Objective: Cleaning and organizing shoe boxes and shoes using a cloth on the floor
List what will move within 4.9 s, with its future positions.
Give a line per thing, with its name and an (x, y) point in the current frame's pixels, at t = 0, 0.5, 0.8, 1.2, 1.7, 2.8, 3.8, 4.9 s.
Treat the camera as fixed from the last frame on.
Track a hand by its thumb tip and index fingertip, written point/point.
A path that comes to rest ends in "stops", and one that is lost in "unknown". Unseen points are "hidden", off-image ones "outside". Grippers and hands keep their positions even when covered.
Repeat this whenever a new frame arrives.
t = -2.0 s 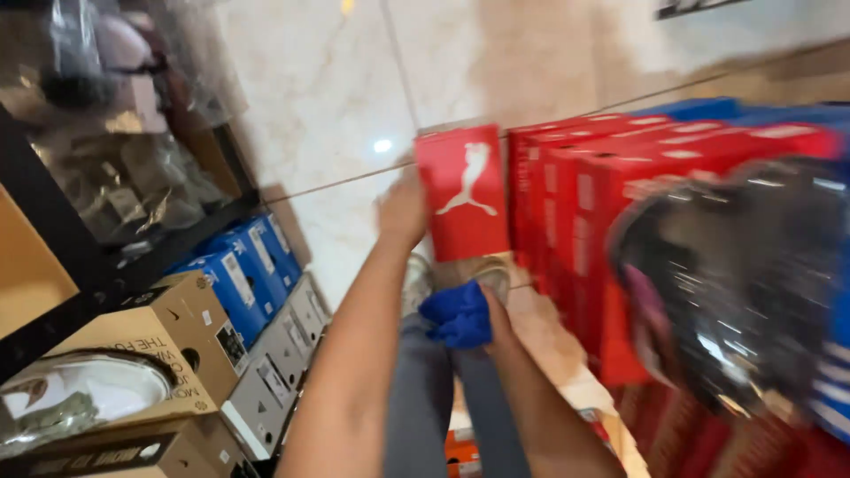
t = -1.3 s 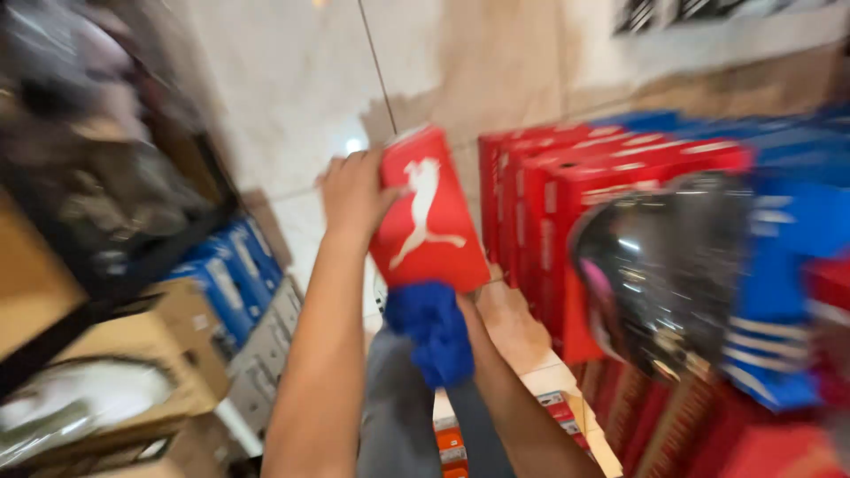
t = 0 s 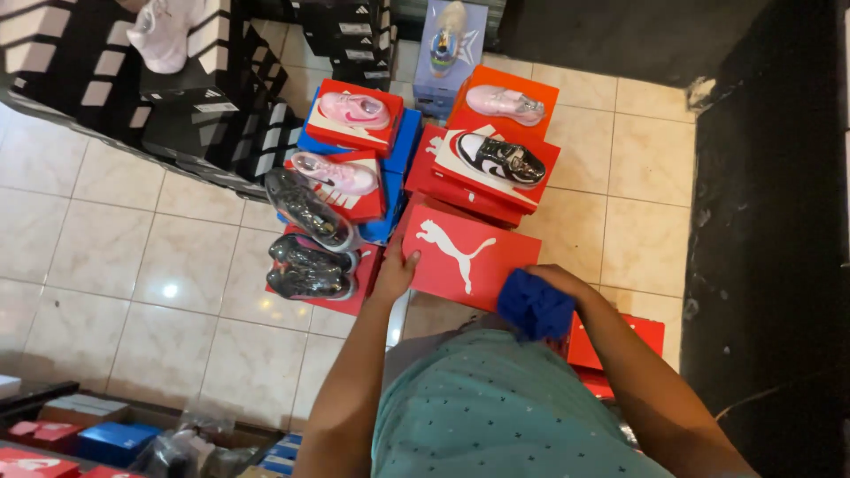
red Puma shoe box with white logo: (467, 259) (485, 247) (467, 216) (485, 204) (486, 208) (470, 225) (472, 213) (471, 205)
blue cleaning cloth: (535, 305) (536, 285) (503, 215) (463, 178) (445, 183) (455, 182) (508, 200) (481, 191)
left hand: (420, 250)/(404, 232) (442, 245)/(427, 226) (439, 200)/(429, 190) (430, 196)/(427, 181) (432, 195)/(422, 187) (424, 204)/(411, 206) (428, 195)/(420, 199) (426, 189)/(424, 184)
right hand: (522, 269)/(523, 273) (543, 251)/(546, 254) (492, 232)/(503, 211) (439, 215)/(438, 191) (435, 185)/(438, 164) (449, 192)/(442, 172) (485, 237)/(481, 209) (455, 223)/(456, 202)

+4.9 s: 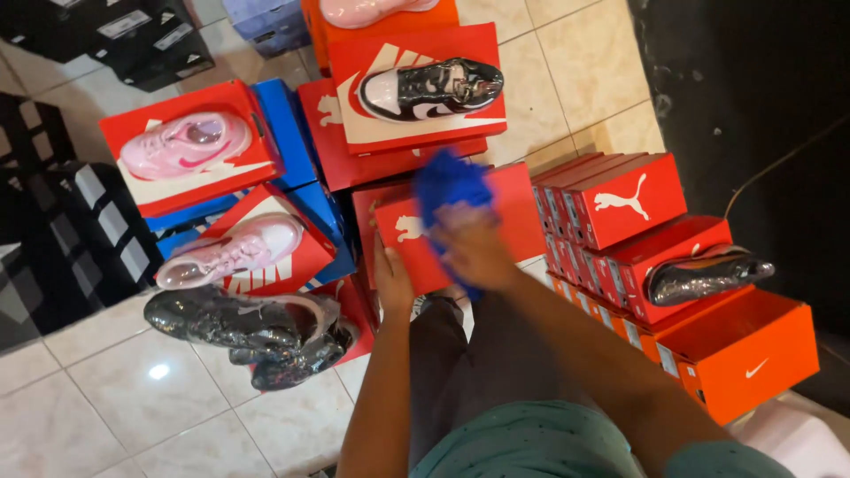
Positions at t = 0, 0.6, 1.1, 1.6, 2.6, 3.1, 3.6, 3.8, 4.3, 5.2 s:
red Puma shoe box with white logo: (454, 228) (454, 225) (466, 228) (472, 223) (456, 232) (452, 235) (485, 202) (483, 188) (469, 215) (461, 232)
blue cleaning cloth: (452, 199) (537, 206) (540, 264) (462, 280) (504, 238) (430, 205) (383, 177) (429, 194) (385, 221) (386, 274)
left hand: (391, 242)/(379, 225) (401, 242)/(381, 225) (416, 239)/(383, 226) (418, 233)/(384, 222) (406, 242)/(374, 228) (395, 240)/(373, 229) (409, 227)/(382, 218) (414, 233)/(379, 224) (393, 210)/(379, 224) (392, 277)/(399, 281)
right hand: (447, 256)/(433, 231) (490, 236)/(521, 202) (536, 239)/(544, 233) (482, 252)/(456, 249) (493, 260)/(502, 224) (418, 215)/(413, 189) (405, 222)/(368, 200) (461, 231)/(427, 215) (489, 230)/(464, 171) (483, 238)/(462, 181)

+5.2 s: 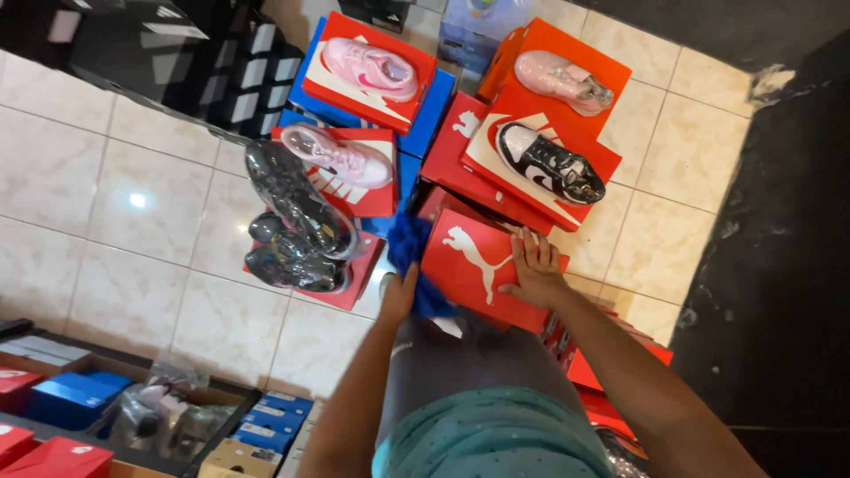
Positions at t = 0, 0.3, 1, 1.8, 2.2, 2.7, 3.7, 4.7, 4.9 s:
red Puma shoe box with white logo: (486, 271) (478, 270) (500, 243) (503, 247) (492, 236) (502, 248) (513, 251) (519, 250) (574, 298)
blue cleaning cloth: (412, 259) (436, 294) (579, 248) (559, 214) (586, 233) (537, 188) (540, 181) (442, 263) (464, 288)
left hand: (416, 263)/(414, 272) (415, 276)/(429, 283) (575, 289)/(589, 261) (558, 230)/(575, 214) (579, 266)/(599, 244) (543, 228)/(556, 205) (545, 216)/(554, 193) (470, 234)/(445, 218) (493, 258)/(476, 249)
right hand: (499, 287)/(514, 235) (495, 281)/(509, 233) (572, 299)/(573, 276) (583, 286)/(585, 257) (577, 282)/(577, 255) (579, 284)/(579, 260) (584, 287)/(588, 260) (522, 282)/(546, 273) (579, 330)/(589, 320)

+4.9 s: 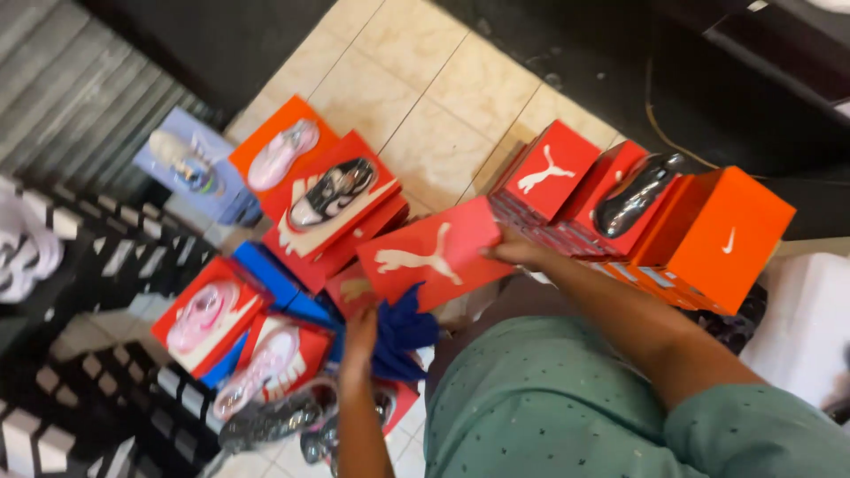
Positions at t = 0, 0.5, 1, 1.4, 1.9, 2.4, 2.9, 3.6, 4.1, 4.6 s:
red Puma shoe box with white logo: (434, 259) (551, 202) (578, 194) (578, 186) (584, 188) (588, 182) (575, 155) stops
blue cleaning cloth: (397, 340) (540, 286) (592, 272) (586, 253) (582, 257) (579, 259) (613, 284) (602, 234) (593, 218) (436, 382)
wrapped black shoe with orange stripe: (637, 195) (637, 195) (637, 195) (637, 195) (637, 195) (637, 195) (637, 195) (607, 141) (592, 135) (596, 152)
left hand: (378, 307)/(374, 310) (523, 240)/(508, 245) (558, 246)/(553, 266) (560, 226)/(541, 242) (564, 222)/(541, 234) (568, 226)/(557, 237) (607, 250)/(608, 262) (590, 203)/(575, 218) (577, 203)/(573, 212) (414, 369)/(417, 373)
right hand: (477, 257)/(482, 236) (594, 196)/(593, 176) (607, 174)/(606, 158) (610, 171)/(607, 157) (606, 143)/(609, 156) (601, 132)/(603, 152) (669, 140)/(667, 131) (634, 132)/(631, 136) (641, 118)/(636, 107) (432, 308)/(414, 304)

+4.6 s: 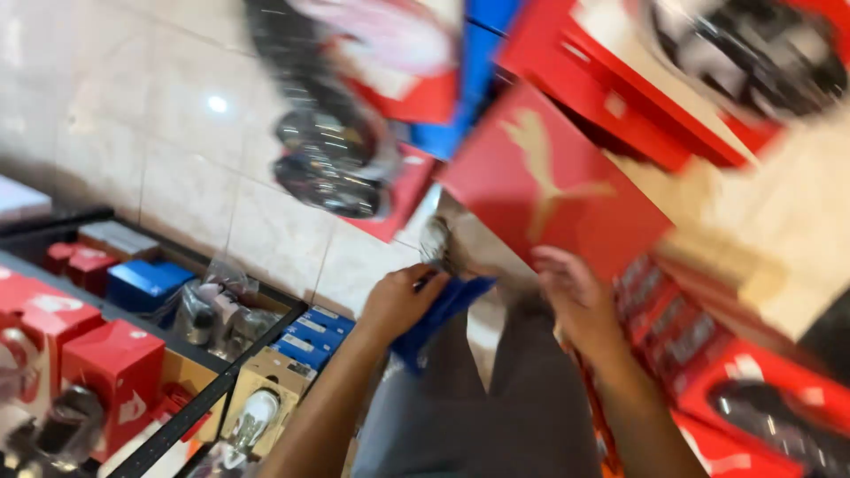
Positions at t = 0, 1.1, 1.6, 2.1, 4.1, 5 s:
blue cleaning cloth: (438, 316) (384, 271) outside outside outside outside
wrapped black sneaker with white sole: (299, 66) (489, 265) outside outside outside outside
left hand: (444, 285)/(435, 280) (372, 229)/(396, 199) outside/(670, 394) outside outside outside
right hand: (541, 285)/(537, 257) (588, 298)/(595, 269) outside outside outside outside

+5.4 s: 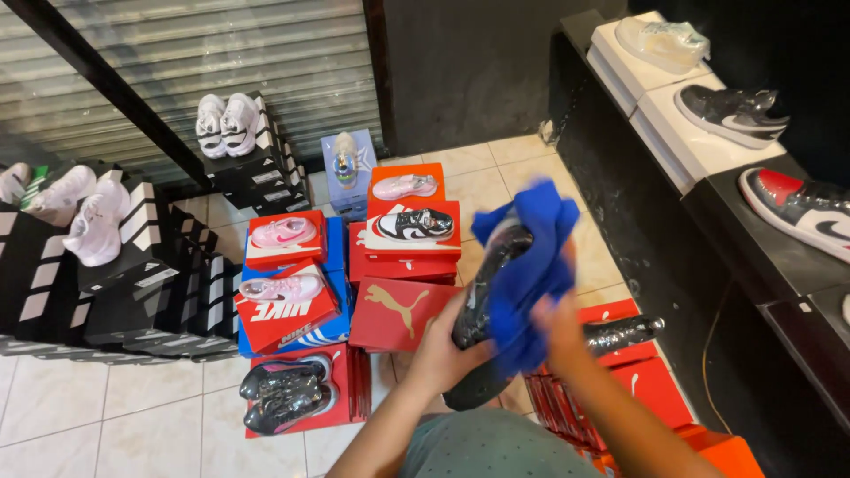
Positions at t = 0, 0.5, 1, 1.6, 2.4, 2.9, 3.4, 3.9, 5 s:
blue cleaning cloth: (531, 272) (532, 326) (502, 324) (541, 257) (568, 358) (561, 350) (495, 289) (465, 313) (487, 292)
wrapped black sneaker with white sole: (489, 305) (501, 267) (510, 254) (490, 278) (516, 346) (507, 331) (465, 241) (404, 241) (450, 277)
left hand: (496, 347)/(481, 284) (485, 316)/(489, 291) (492, 305)/(474, 246) (487, 338)/(475, 278) (507, 271)/(514, 215) (477, 295)/(464, 246) (469, 263)/(436, 211) (367, 228)/(330, 184) (433, 262)/(406, 215)
right hand: (534, 306)/(531, 267) (524, 351)/(557, 268) (500, 334)/(546, 287) (564, 234)/(548, 223) (551, 332)/(538, 324) (557, 337)/(549, 325) (466, 356)/(461, 300) (452, 363)/(480, 301) (473, 274)/(490, 205)

